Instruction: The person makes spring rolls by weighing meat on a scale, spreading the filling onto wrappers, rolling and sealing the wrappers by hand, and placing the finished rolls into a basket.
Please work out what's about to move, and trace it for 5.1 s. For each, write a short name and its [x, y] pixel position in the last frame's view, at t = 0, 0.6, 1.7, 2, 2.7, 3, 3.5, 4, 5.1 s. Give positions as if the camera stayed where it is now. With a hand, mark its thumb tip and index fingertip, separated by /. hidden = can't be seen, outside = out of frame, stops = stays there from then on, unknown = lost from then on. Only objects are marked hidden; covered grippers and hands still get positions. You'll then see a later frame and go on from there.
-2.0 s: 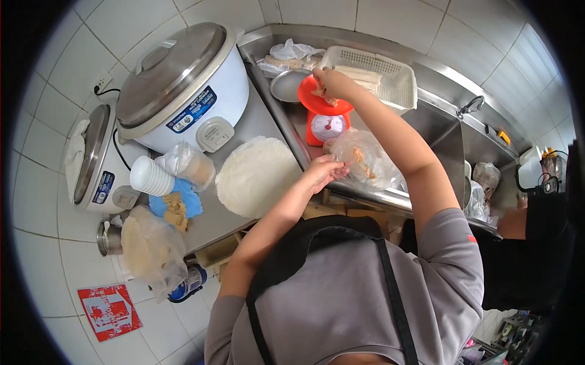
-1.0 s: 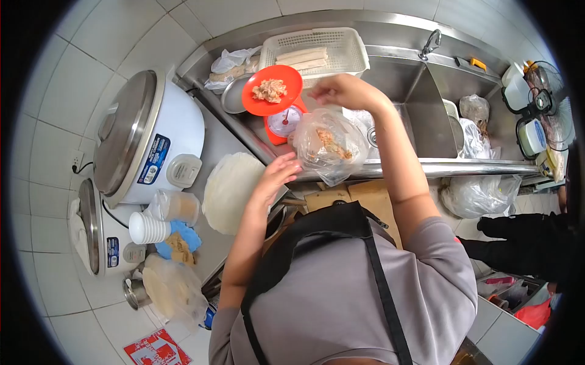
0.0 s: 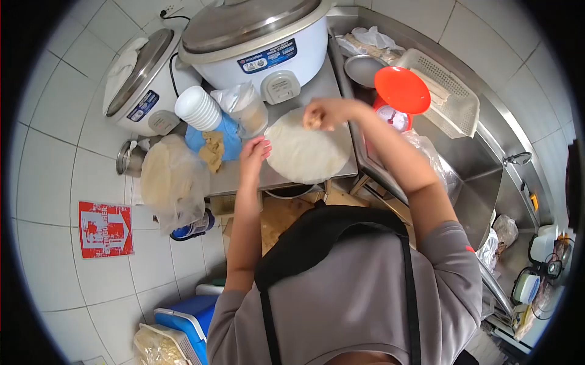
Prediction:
portion of minced meat filling: [314, 121] [309, 140] [299, 144] [290, 147] [295, 145] [305, 142] [315, 140] [325, 136] [318, 138]
left hand: [263, 142]/[263, 137] [307, 147]/[306, 139] [291, 150]/[292, 140] [287, 153]/[289, 144] [293, 150]/[290, 145] [304, 145]/[300, 137] [313, 142]/[312, 136] [328, 142]/[323, 133] [310, 149]/[305, 140]
right hand: [325, 133]/[306, 127] [315, 147]/[311, 138] [303, 148]/[301, 142] [296, 153]/[294, 144] [301, 152]/[301, 145] [314, 151]/[312, 140] [323, 149]/[319, 133] [333, 142]/[328, 132] [332, 142]/[328, 130]

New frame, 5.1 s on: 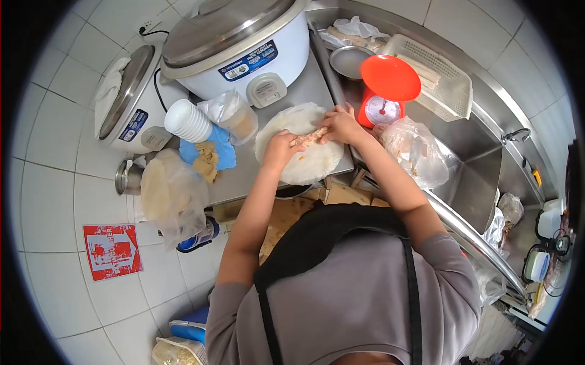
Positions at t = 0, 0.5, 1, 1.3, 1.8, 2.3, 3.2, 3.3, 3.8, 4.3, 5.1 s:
portion of minced meat filling: [309, 138] [289, 146] [287, 145] [290, 146] [298, 143] [318, 135] [305, 140] [305, 140] [307, 141] [298, 143] hidden
left hand: [303, 149]/[296, 140] [285, 157]/[279, 145] [286, 153]/[281, 139] [285, 154]/[282, 144] [283, 151]/[282, 144] [325, 140]/[320, 123] [297, 149]/[292, 140] [297, 150]/[292, 141] [311, 165]/[300, 142] [311, 178]/[311, 167] [288, 139]/[285, 135]
right hand: [325, 140]/[319, 128] [295, 151]/[292, 142] [296, 152]/[289, 138] [295, 153]/[289, 143] [319, 139]/[314, 127] [328, 143]/[323, 131] [322, 141]/[318, 128] [329, 141]/[324, 129] [325, 136]/[323, 122] [333, 170]/[326, 161] [323, 125]/[317, 122]

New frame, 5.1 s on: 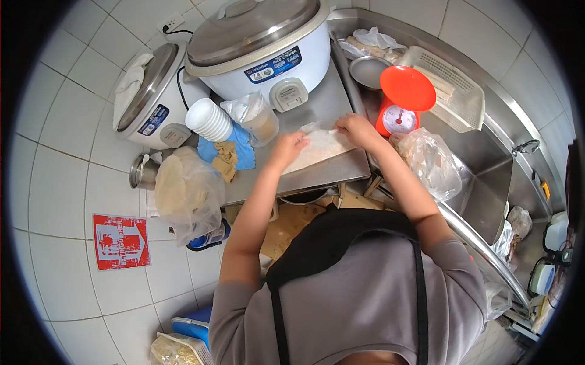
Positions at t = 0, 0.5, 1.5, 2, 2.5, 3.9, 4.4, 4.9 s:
left hand: [309, 143]/[305, 139] [309, 121]/[303, 129] [308, 118]/[314, 129] [314, 133]/[314, 130] [313, 170]/[308, 157] [315, 150]/[313, 141] [310, 158]/[307, 145] [291, 166]/[286, 154]
right hand: [342, 131]/[337, 128] [302, 159]/[303, 154] [317, 162]/[314, 153] [331, 159]/[326, 149] [342, 153]/[336, 143] [325, 144]/[320, 140] [325, 146]/[319, 142] [343, 76]/[359, 83]

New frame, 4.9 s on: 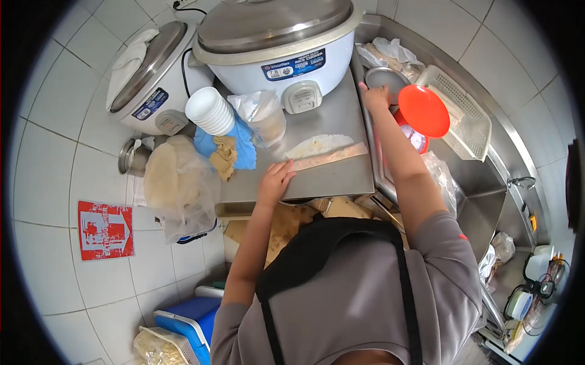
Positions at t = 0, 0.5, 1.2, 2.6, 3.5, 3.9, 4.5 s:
round white spring roll wrapper: [323, 155] [314, 158] [325, 155] [319, 147] [339, 111] [351, 131] [350, 175]
left hand: [295, 174]/[292, 160] [295, 175]/[290, 161] [296, 175]/[283, 156] [316, 155]/[314, 144] [348, 111]/[338, 95] [367, 116]/[359, 111] [376, 173]/[363, 168]
right hand: [359, 85]/[373, 94] [335, 122]/[344, 126] [283, 169]/[294, 155] [323, 144]/[323, 141] [348, 117]/[352, 93] [359, 133]/[358, 117] [376, 162]/[362, 161]

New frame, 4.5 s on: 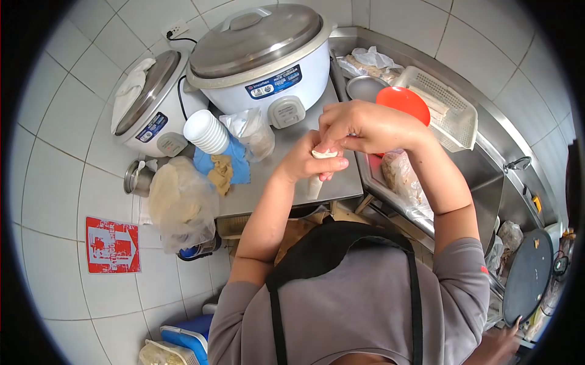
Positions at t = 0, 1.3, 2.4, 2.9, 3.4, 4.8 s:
round white spring roll wrapper: [319, 167] [234, 176] [181, 178] [194, 162] [176, 153] [171, 184]
left hand: [345, 164]/[332, 161] [241, 144]/[234, 153] [137, 189]/[172, 170] [188, 167]/[212, 161] [190, 143]/[189, 136] [185, 188]/[183, 187]
right hand: [340, 151]/[326, 152] [224, 179]/[229, 161] [205, 154]/[198, 151] [188, 138]/[169, 135] [184, 153]/[171, 143] [173, 177]/[163, 181]

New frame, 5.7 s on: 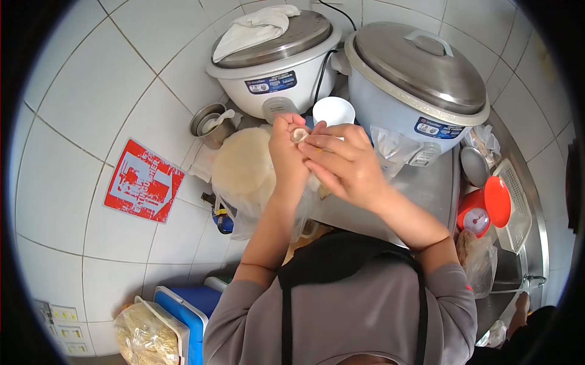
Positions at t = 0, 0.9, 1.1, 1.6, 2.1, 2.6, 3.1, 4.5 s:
round white spring roll wrapper: [301, 139] [342, 173] [346, 166] [401, 217] [408, 221] [405, 222] [402, 222] [502, 249]
left hand: [315, 125]/[299, 122] [336, 128]/[323, 115] [337, 118]/[327, 105] [394, 212]/[401, 203] [389, 223]/[396, 212] [384, 224]/[390, 213] [384, 225]/[389, 216] [524, 224]/[529, 204]
right hand: [316, 165]/[309, 150] [329, 156]/[328, 138] [351, 182]/[348, 161] [410, 229]/[413, 216] [458, 162]/[467, 169] [467, 168]/[469, 172] [402, 234]/[406, 225] [503, 245]/[500, 225]

